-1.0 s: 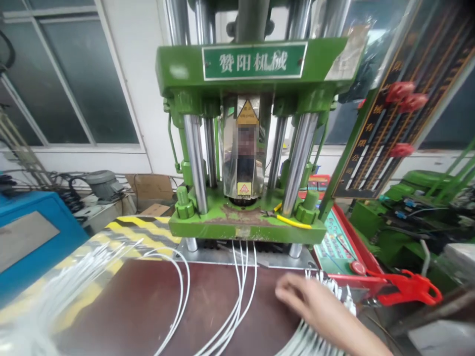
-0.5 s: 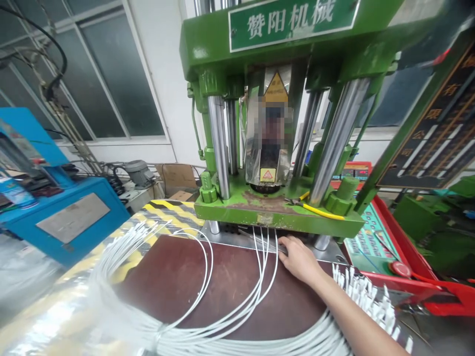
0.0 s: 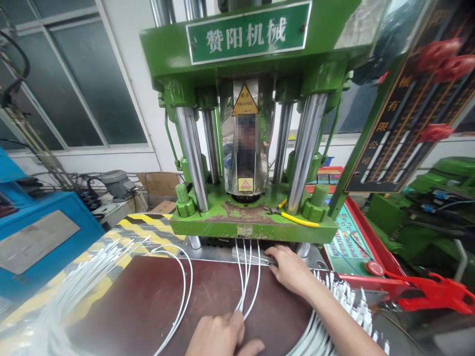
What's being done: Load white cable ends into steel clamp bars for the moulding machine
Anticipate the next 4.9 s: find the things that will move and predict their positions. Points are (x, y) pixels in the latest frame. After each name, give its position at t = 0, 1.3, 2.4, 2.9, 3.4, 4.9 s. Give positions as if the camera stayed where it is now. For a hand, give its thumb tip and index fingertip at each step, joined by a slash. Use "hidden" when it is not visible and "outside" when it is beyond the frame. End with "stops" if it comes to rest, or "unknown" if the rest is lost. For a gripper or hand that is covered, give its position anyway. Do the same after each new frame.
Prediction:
steel clamp bar: (252, 258) (262, 281) (263, 289) stops
bunch of white cables with moulded ends: (244, 297) (188, 271) stops
bunch of four white cables: hidden hidden hidden hidden outside (330, 328)
left hand: (248, 338)/(241, 341) (217, 293)/(219, 306) outside outside outside unknown
right hand: (276, 265)/(268, 256) (274, 285)/(267, 272) outside/(264, 354) (257, 294)/(257, 287) outside (290, 261)/(269, 300)

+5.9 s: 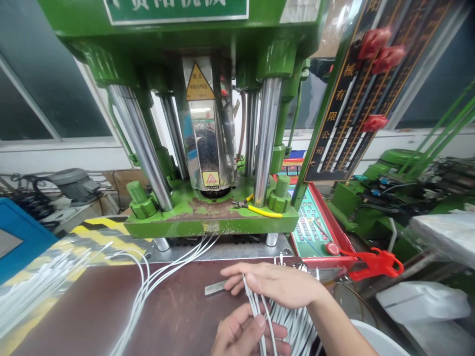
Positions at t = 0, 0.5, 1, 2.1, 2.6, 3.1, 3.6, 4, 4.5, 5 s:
steel clamp bar: (221, 287) (221, 287) (221, 287) (226, 271) (236, 266) (243, 278) (242, 280) (243, 280) (241, 281) (245, 280)
bunch of four white cables: hidden hidden (263, 327) (235, 321) (232, 325) (232, 326) (233, 327) (231, 326) (234, 331) (238, 333)
right hand: (246, 274)/(225, 275) (240, 302)/(222, 292) (238, 298)/(220, 301) (230, 275)/(229, 272) (230, 272)/(229, 261) (231, 263)/(223, 261) (228, 265)/(221, 262) (229, 264)/(222, 262) (227, 268)/(219, 264) (235, 267)/(227, 263)

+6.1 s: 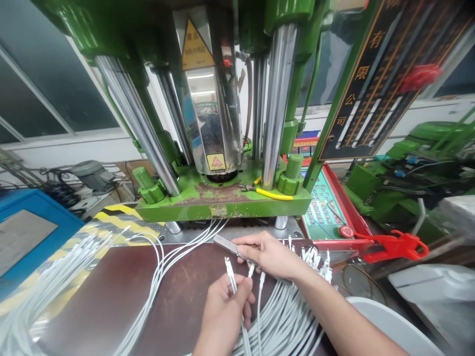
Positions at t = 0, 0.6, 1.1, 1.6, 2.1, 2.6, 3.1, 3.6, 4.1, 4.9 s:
steel clamp bar: (243, 254) (247, 256) (248, 255) (244, 256) (246, 252) (247, 249) (246, 251) (244, 250) (232, 255) (241, 260)
bunch of white cables with moulded ends: (169, 260) (169, 260) (169, 260) (169, 260) (169, 260) (169, 260) (169, 260) (169, 260) (165, 263) (227, 246)
bunch of four white cables: (247, 307) (248, 303) (248, 301) (246, 302) (250, 304) (250, 300) (248, 300) (244, 300) (241, 295) (235, 277)
left hand: (250, 275)/(250, 294) (242, 279)/(242, 287) (247, 281)/(249, 301) (244, 279)/(244, 299) (244, 271)/(247, 280) (235, 273)/(236, 290) (236, 273)/(235, 292) (233, 268)/(233, 286) (203, 244)/(203, 243) (230, 215)/(235, 220)
right hand: (237, 249)/(228, 244) (242, 250)/(234, 248) (241, 249)/(234, 247) (238, 251)/(229, 247) (241, 257)/(232, 244) (245, 259)/(235, 242) (242, 261)/(231, 245) (239, 260)/(228, 242) (245, 263)/(228, 249) unknown

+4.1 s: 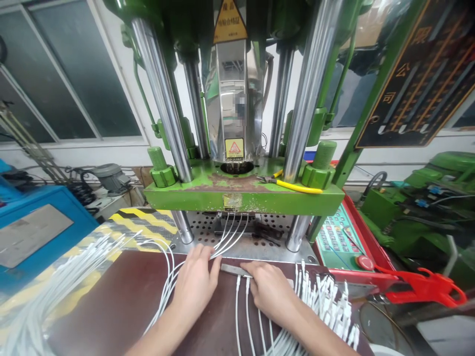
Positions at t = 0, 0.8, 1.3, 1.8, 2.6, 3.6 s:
steel clamp bar: hidden hidden hidden (225, 271) (221, 303) (230, 301)
bunch of white cables with moulded ends: (178, 272) (236, 260) (233, 247) (232, 312) outside outside
left hand: (219, 257)/(217, 256) (244, 230)/(249, 236) (240, 228)/(246, 228) unknown

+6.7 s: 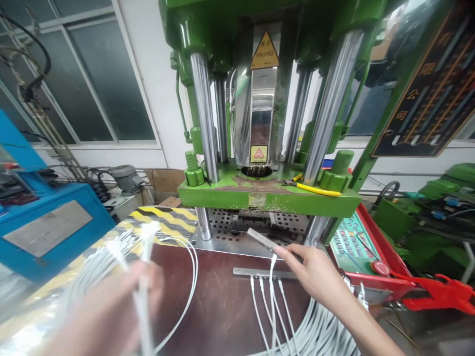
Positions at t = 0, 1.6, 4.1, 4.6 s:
steel clamp bar: (270, 244) hidden (255, 259) (255, 259)
bunch of white cables with moulded ends: hidden (179, 268) (287, 287) (292, 286)
right hand: (281, 248)/(283, 261) (240, 260)/(246, 258) (296, 279)/(285, 280) (296, 273)/(293, 285)

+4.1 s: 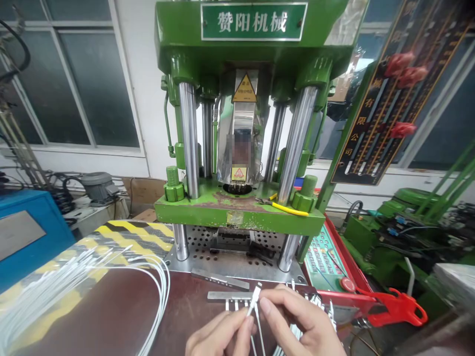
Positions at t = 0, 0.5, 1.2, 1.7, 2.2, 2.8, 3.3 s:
bunch of white cables with moulded ends: (255, 311) (261, 310) (255, 325) (262, 332) (258, 350) (260, 330) (263, 330)
right hand: (263, 302)/(254, 303) (264, 295)/(262, 308) (262, 294)/(265, 314) (263, 286)/(259, 296) (266, 288)/(262, 302) (264, 285)/(269, 299) (271, 282)/(266, 294)

